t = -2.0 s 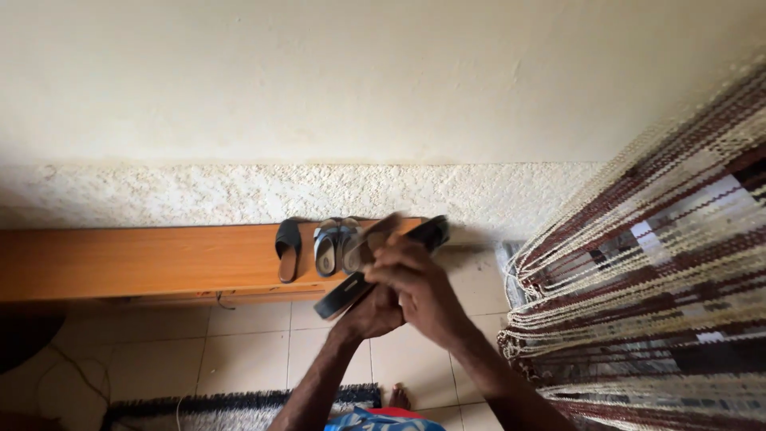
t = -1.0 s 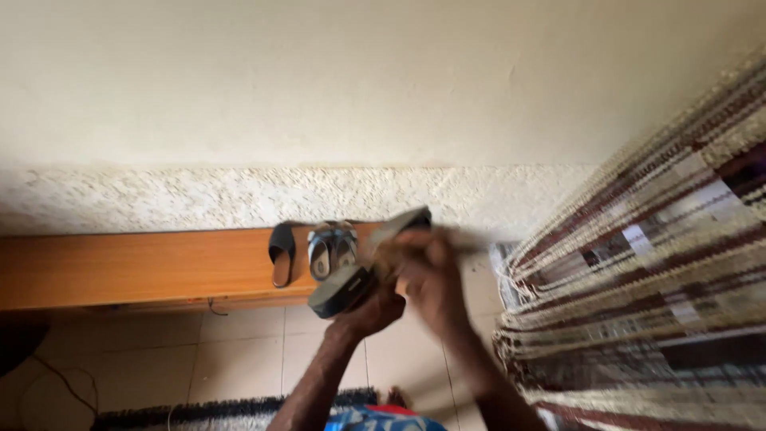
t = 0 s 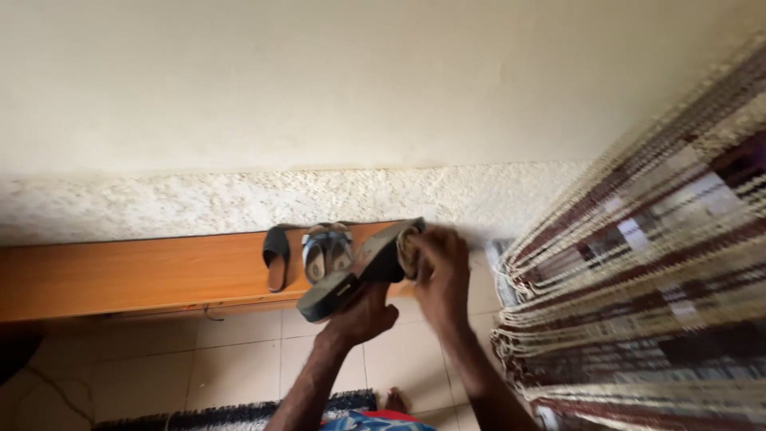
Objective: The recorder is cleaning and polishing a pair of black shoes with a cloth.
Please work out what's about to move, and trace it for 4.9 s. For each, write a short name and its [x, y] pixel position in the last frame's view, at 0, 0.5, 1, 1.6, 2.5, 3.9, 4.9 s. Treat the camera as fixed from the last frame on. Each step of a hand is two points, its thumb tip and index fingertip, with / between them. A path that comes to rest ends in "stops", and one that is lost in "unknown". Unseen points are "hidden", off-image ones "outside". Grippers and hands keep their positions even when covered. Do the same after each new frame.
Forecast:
black leather mule shoe: [363, 267] [380, 245] [377, 257] [370, 246] [377, 244] [385, 249] [370, 210]
tan polishing cloth: [408, 251] [465, 281] [416, 242] [402, 303] [404, 281] [431, 251] [376, 238]
left hand: [389, 303]/[398, 260] [376, 285]/[377, 271] [360, 264]/[396, 261] [324, 247]/[383, 243] [365, 261]/[390, 262] [320, 251]/[376, 272] [279, 243]/[338, 228]
right hand: [420, 256]/[408, 237] [475, 262]/[485, 247] [437, 244]/[436, 228] [419, 279]/[410, 267] [422, 259]/[416, 246] [435, 192]/[428, 190] [372, 253]/[372, 249]

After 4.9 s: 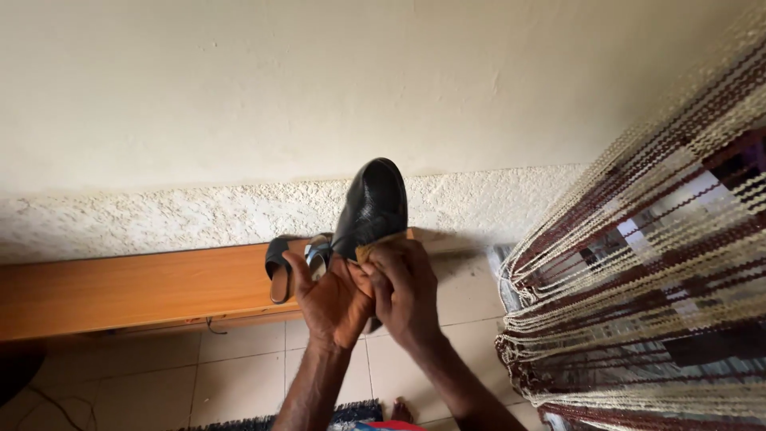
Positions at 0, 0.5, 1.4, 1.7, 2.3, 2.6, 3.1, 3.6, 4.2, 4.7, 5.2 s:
black leather mule shoe: [371, 221] [376, 225] [376, 227] [368, 220] [383, 230] [374, 237] [367, 244] [350, 252] [348, 258] [344, 263] [352, 252]
tan polishing cloth: [377, 249] [372, 258] [414, 227] [379, 255] [410, 278] [418, 254] [445, 268] [430, 275] [419, 291] [393, 312] [464, 250]
left hand: [282, 255]/[339, 240] [303, 268]/[358, 265] [288, 250]/[353, 242] [290, 249]/[351, 228] [299, 250]/[376, 230] [289, 255]/[367, 226] [329, 266]/[358, 238] [379, 283]/[365, 246] [411, 293]/[394, 248] [389, 292]/[384, 264] [364, 300]/[358, 280]
right hand: [374, 264]/[374, 260] [396, 249]/[379, 239] [417, 193]/[423, 188] [391, 257]/[392, 257] [434, 209]/[434, 211] [422, 190]/[427, 189] [418, 206]/[417, 203] [422, 225]/[414, 220] [398, 244]/[388, 244] [384, 274]/[369, 260] [486, 208]/[483, 206]

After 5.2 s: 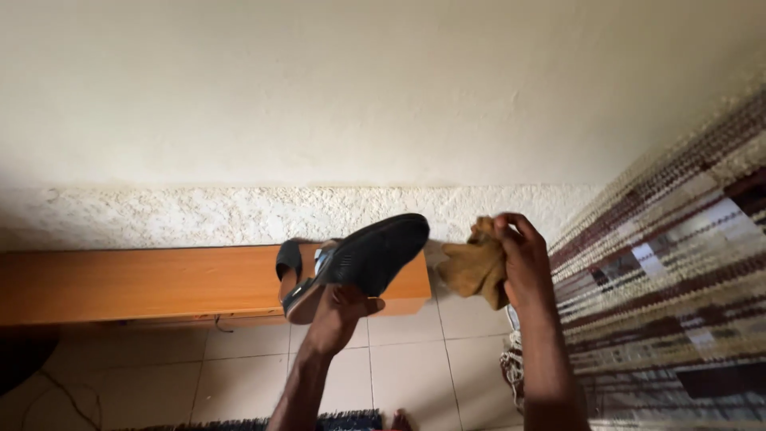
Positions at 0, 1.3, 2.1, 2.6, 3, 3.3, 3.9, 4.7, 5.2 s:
black leather mule shoe: [361, 261] [361, 257] [397, 198] [403, 177] [390, 165] [392, 179] [408, 279] [381, 310] [386, 307]
tan polishing cloth: [473, 266] [432, 276] [420, 180] [431, 141] [423, 191] [400, 285] [421, 234] [428, 280] [452, 302]
left hand: [370, 309]/[365, 289] [382, 295]/[375, 254] [342, 196]/[415, 178] [322, 185]/[403, 160] [310, 188]/[379, 159] [309, 186]/[377, 161] [393, 215]/[399, 241] [404, 257]/[386, 291] [409, 278]/[380, 291]
right hand: [496, 225]/[494, 223] [437, 236]/[431, 232] [416, 194]/[414, 159] [442, 167]/[458, 142] [413, 216]/[436, 178] [403, 301]/[401, 268] [441, 246]/[418, 225] [424, 284]/[409, 271] [455, 280]/[441, 260]

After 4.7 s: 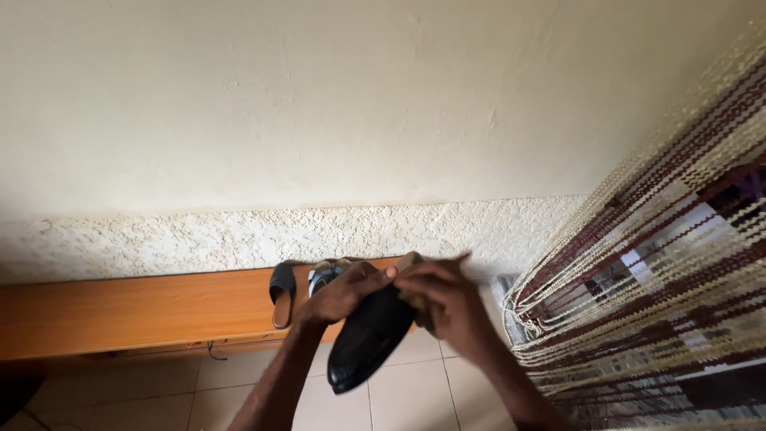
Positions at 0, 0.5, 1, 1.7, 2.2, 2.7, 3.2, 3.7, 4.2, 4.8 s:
black leather mule shoe: [373, 326] [380, 322] [403, 279] [400, 280] [393, 255] [397, 226] [387, 225] [366, 227] [369, 222] [341, 221]
tan polishing cloth: [419, 293] [444, 315] [421, 347] [430, 315] [437, 291] [411, 314] [398, 293] [384, 270] [401, 244] [391, 313]
left hand: [394, 271]/[378, 306] [401, 293]/[373, 307] [377, 265]/[402, 273] [356, 256]/[354, 242] [364, 231]/[393, 230] [369, 222]/[389, 225] [359, 210]/[389, 213] [342, 214]/[372, 213] [368, 219]/[354, 226] [335, 208]/[322, 218]
right hand: [415, 298]/[399, 286] [446, 293]/[430, 273] [399, 305]/[433, 256] [429, 267]/[423, 248] [444, 233]/[457, 240] [393, 239]/[403, 260] [363, 268]/[391, 228] [381, 295]/[389, 254] [394, 273]/[397, 247] [399, 298]/[388, 280]

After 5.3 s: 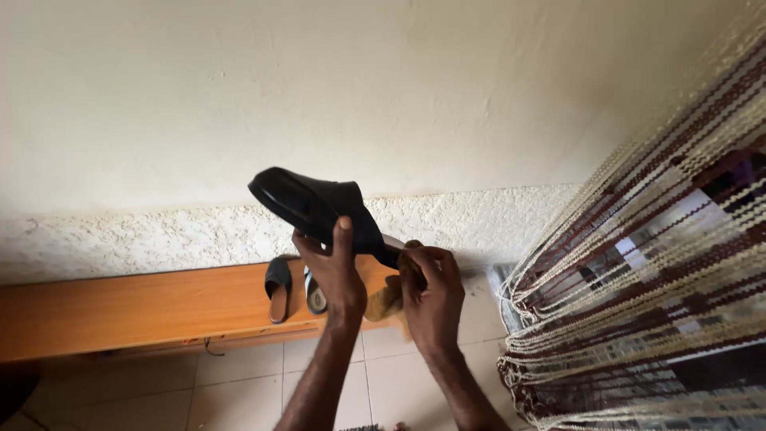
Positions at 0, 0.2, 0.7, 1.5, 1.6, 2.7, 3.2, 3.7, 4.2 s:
black leather mule shoe: [329, 218] [334, 221] [344, 226] [355, 258] [342, 253] [340, 263] [338, 261] [361, 260] [362, 261]
tan polishing cloth: [385, 302] [384, 309] [395, 307] [397, 328] [389, 324] [391, 311] [369, 316] [396, 307] [399, 316]
left hand: [345, 223]/[316, 216] [363, 229]/[310, 218] [376, 242]/[316, 221] [311, 229]/[370, 219] [303, 230]/[364, 220] [298, 256]/[319, 233] [300, 263]/[333, 243] [332, 240]/[374, 230] [331, 236]/[371, 227]
right hand: [403, 263]/[405, 249] [398, 259]/[400, 245] [402, 266]/[402, 253] [390, 277]/[383, 263] [387, 293]/[379, 281] [379, 308]/[377, 301] [381, 292]/[375, 286] [393, 277]/[389, 272] [393, 283]/[388, 276]

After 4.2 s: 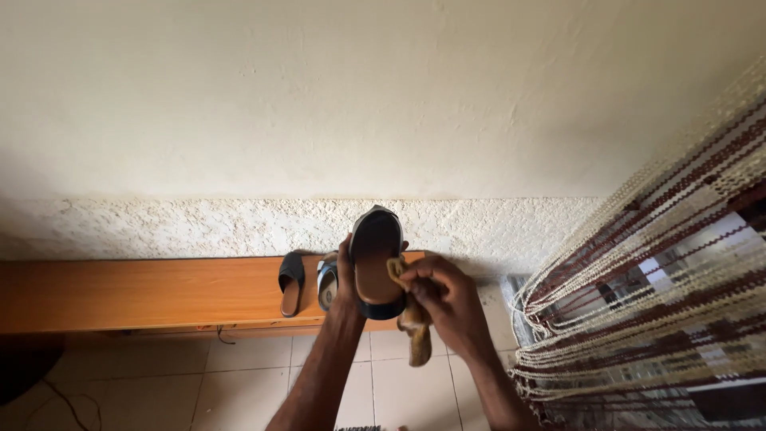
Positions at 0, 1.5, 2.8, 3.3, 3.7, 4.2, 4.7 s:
black leather mule shoe: [377, 261] [378, 269] [360, 236] [351, 244] [397, 237] [377, 244] [389, 246]
tan polishing cloth: [413, 317] [449, 185] [353, 297] [440, 327] [383, 296] [381, 288] [396, 292]
left hand: [348, 234]/[389, 228] [337, 252]/[372, 237] [329, 232]/[356, 220] [304, 230]/[354, 220] [360, 231]/[395, 223] [337, 236]/[376, 226] [353, 235]/[397, 232]
right hand: [409, 285]/[404, 276] [493, 173]/[487, 143] [372, 300]/[366, 269] [450, 300]/[458, 294] [381, 278]/[384, 258] [377, 306]/[392, 263] [384, 315]/[399, 279]

